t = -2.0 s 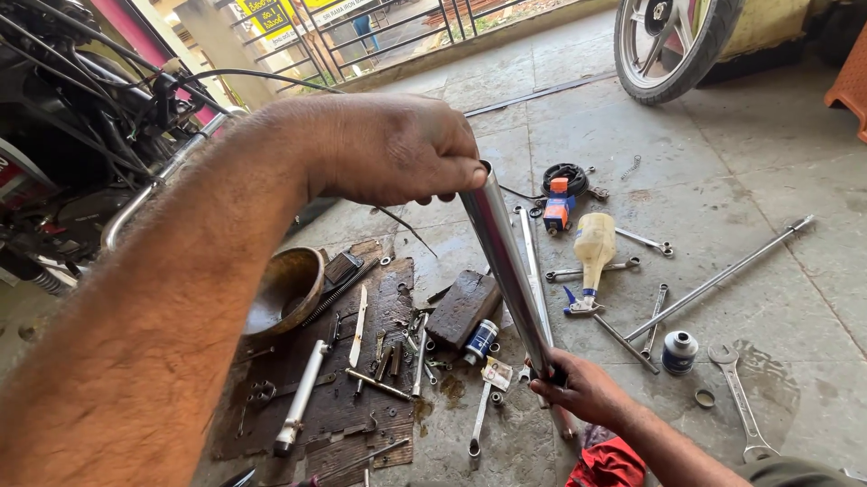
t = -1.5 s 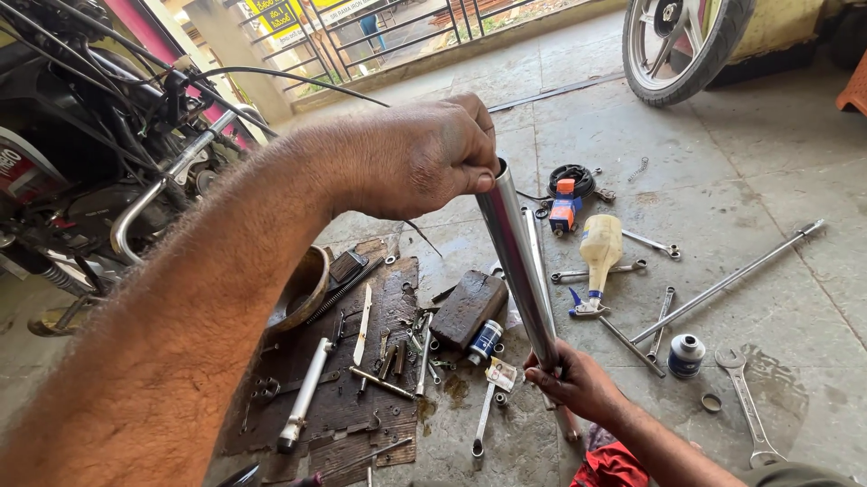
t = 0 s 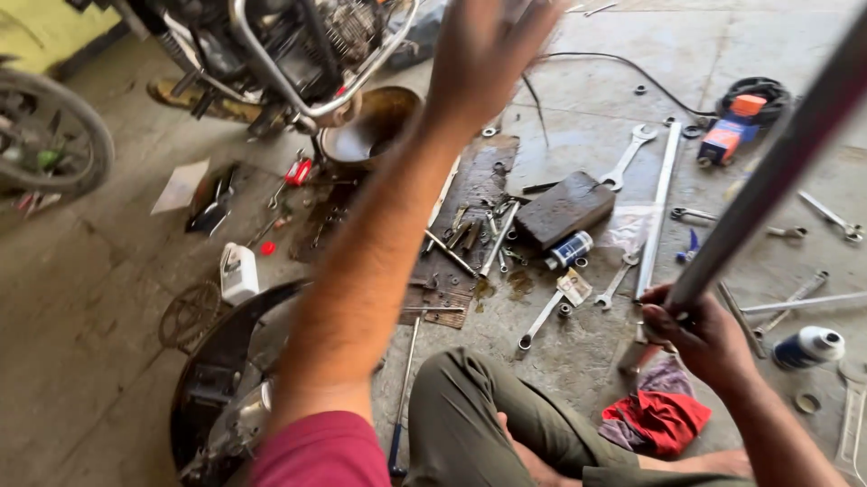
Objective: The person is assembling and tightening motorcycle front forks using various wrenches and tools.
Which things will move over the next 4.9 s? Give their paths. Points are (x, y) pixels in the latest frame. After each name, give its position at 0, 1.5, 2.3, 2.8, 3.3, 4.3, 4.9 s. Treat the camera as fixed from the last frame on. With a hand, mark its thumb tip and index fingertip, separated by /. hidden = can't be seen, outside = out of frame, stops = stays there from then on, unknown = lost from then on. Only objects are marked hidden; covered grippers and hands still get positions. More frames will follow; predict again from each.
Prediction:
chrome front fork leg: (738, 227) (787, 276) (686, 221) (699, 221) (698, 216) (701, 214) (697, 207)
red rag: (660, 417) (660, 417) (693, 445) (656, 415) (646, 419) (688, 445) (689, 437)
right hand: (648, 314)/(647, 302) (664, 310)/(678, 294) (661, 305)/(676, 296) (668, 305)/(683, 297) (668, 308)/(682, 299) (672, 307)/(687, 296) (670, 308)/(690, 299)

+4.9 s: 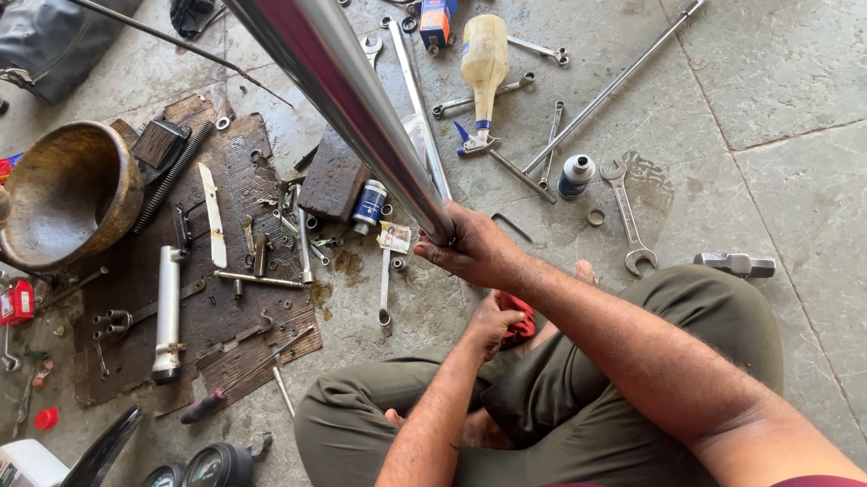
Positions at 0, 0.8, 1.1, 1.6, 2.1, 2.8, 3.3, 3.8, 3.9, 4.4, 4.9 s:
chrome front fork leg: (386, 149) (385, 148) (387, 148) (387, 149) (387, 148) (387, 148) (390, 151) (393, 153) (394, 151) (390, 130) (399, 139)
red rag: (516, 319) (521, 325) (521, 322) (522, 325) (521, 324) (521, 323) (530, 321) (528, 319) (529, 319) (492, 315) (492, 315)
left hand: (523, 308)/(519, 289) (525, 296)/(526, 294) (522, 298)/(527, 297) (513, 286)/(524, 289) (515, 289)/(523, 288) (510, 282)/(519, 285) (525, 296)/(510, 278) (516, 301)/(502, 291) (516, 305)/(506, 298) (470, 329)/(464, 306) unknown
right hand: (420, 252)/(432, 232) (419, 253)/(433, 234) (420, 253)/(434, 233) (421, 252)/(433, 233) (420, 253)/(434, 234) (421, 253)/(435, 233) (421, 253)/(432, 232) (422, 253)/(434, 233) (423, 253)/(434, 234) (418, 247)/(435, 232) (408, 230)/(428, 222)

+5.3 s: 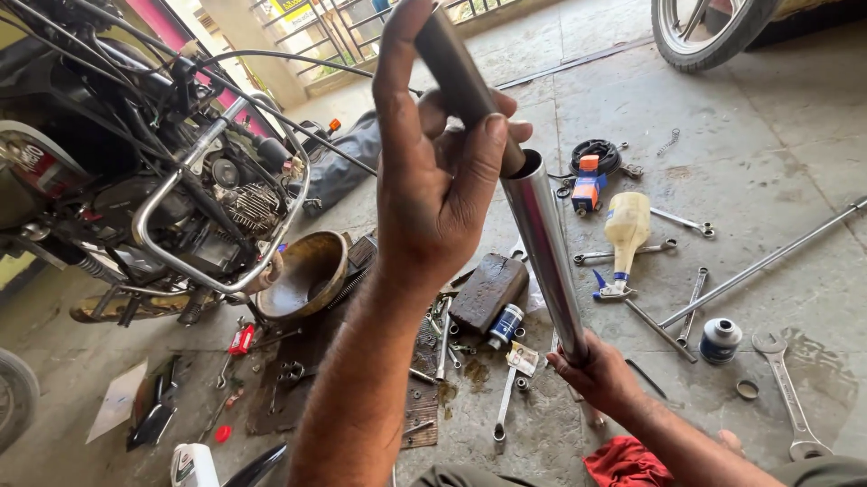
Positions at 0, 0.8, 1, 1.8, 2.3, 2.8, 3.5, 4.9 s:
chrome front fork leg: (558, 284) (556, 297) (551, 309) (607, 305) (627, 305) (593, 290) (569, 290) (503, 335)
dark metal spacer tube: (469, 92) (525, 181) (529, 168) hidden hidden hidden hidden hidden
fork cap bolt: (522, 383) (522, 383) (522, 383) (522, 383) (522, 383) (520, 340) (514, 149) hidden
left hand: (495, 122)/(409, 40) (563, 176)/(536, 156) (559, 177)/(521, 173) unknown
right hand: (552, 359)/(567, 350) (547, 356)/(562, 352) (546, 362)/(563, 360) (567, 371)/(578, 375) (574, 365)/(584, 366) (559, 367)/(572, 376) (552, 359)/(565, 361) (394, 180)/(420, 211)

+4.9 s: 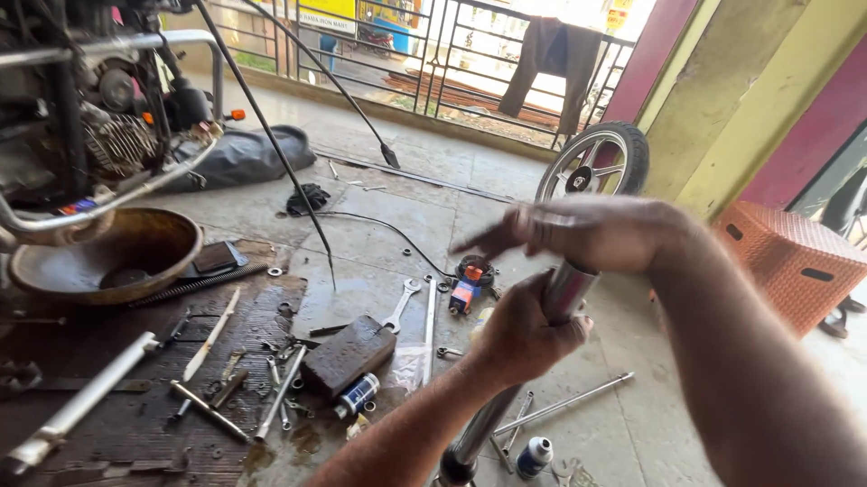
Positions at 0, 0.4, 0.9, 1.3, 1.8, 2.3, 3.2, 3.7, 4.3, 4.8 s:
chrome front fork leg: (504, 392) (503, 395) (503, 401) (524, 388) (521, 397) (533, 407) (549, 391) (540, 405) (519, 388) (543, 414)
left hand: (587, 324)/(575, 307) (592, 358)/(571, 348) (607, 343)/(590, 313) (593, 327)/(575, 308) (600, 358)/(613, 345) (604, 355)/(632, 342) (610, 351)/(601, 337) (616, 373)/(591, 354) (571, 308)/(554, 309) (612, 363)/(604, 347)
right hand: (509, 211)/(464, 246) (511, 273)/(464, 293) (511, 233)/(491, 257) (505, 225)/(489, 230) (514, 219)/(504, 230) (524, 242)/(520, 245) (604, 234)/(622, 273) (634, 258)/(631, 283) (557, 254)/(555, 274) (584, 251)/(562, 188)

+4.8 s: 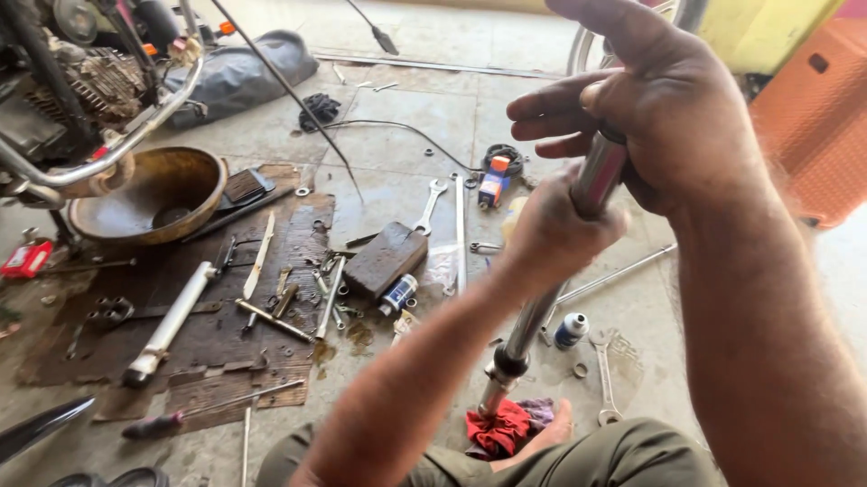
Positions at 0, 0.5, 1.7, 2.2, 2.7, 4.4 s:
chrome front fork leg: (549, 291) (552, 279) (549, 289) (559, 287) (568, 283) (514, 241)
left hand: (632, 228)/(624, 211) (622, 242)/(655, 209) (606, 262)/(663, 243) (641, 246)/(635, 242) (647, 241)/(677, 210) (570, 143)/(548, 135)
right hand: (589, 93)/(556, 5) (612, 114)/outside (621, 137)/(564, 31) (631, 135)/(578, 30) (642, 126)/(593, 40) (674, 175)/(667, 185)

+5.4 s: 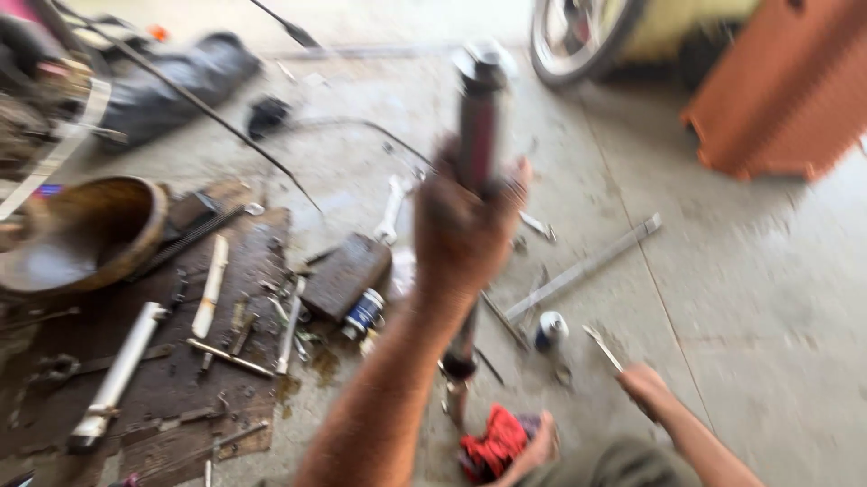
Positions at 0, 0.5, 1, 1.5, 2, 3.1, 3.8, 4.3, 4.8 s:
chrome front fork leg: (470, 257) (447, 306) (440, 323) (449, 315) (448, 318) (449, 283) (459, 267) (502, 253) (446, 255)
fork cap bolt: (484, 61) (479, 105) (488, 109) (497, 106) (492, 108) (417, 98) (508, 100) (468, 102) (399, 104)
large open-end wrench: (620, 368) (696, 171) (628, 149) (649, 152) (634, 69) hidden (565, 67) (315, 67) hidden
left hand: (522, 171)/(498, 157) (511, 224)/(487, 218) (509, 227)/(493, 216) (503, 221)/(500, 196) (506, 222)/(496, 208) (488, 185)/(487, 143) (501, 220)/(501, 181) (526, 226)/(534, 183) (484, 187)/(483, 147)
right hand: (618, 376)/(626, 386) (733, 203)/(711, 157) (683, 164)/(666, 121) (716, 157)/(701, 113) outside/(691, 18) outside/(720, 106) outside (301, 63)/(309, 62) (495, 60)/(422, 54)

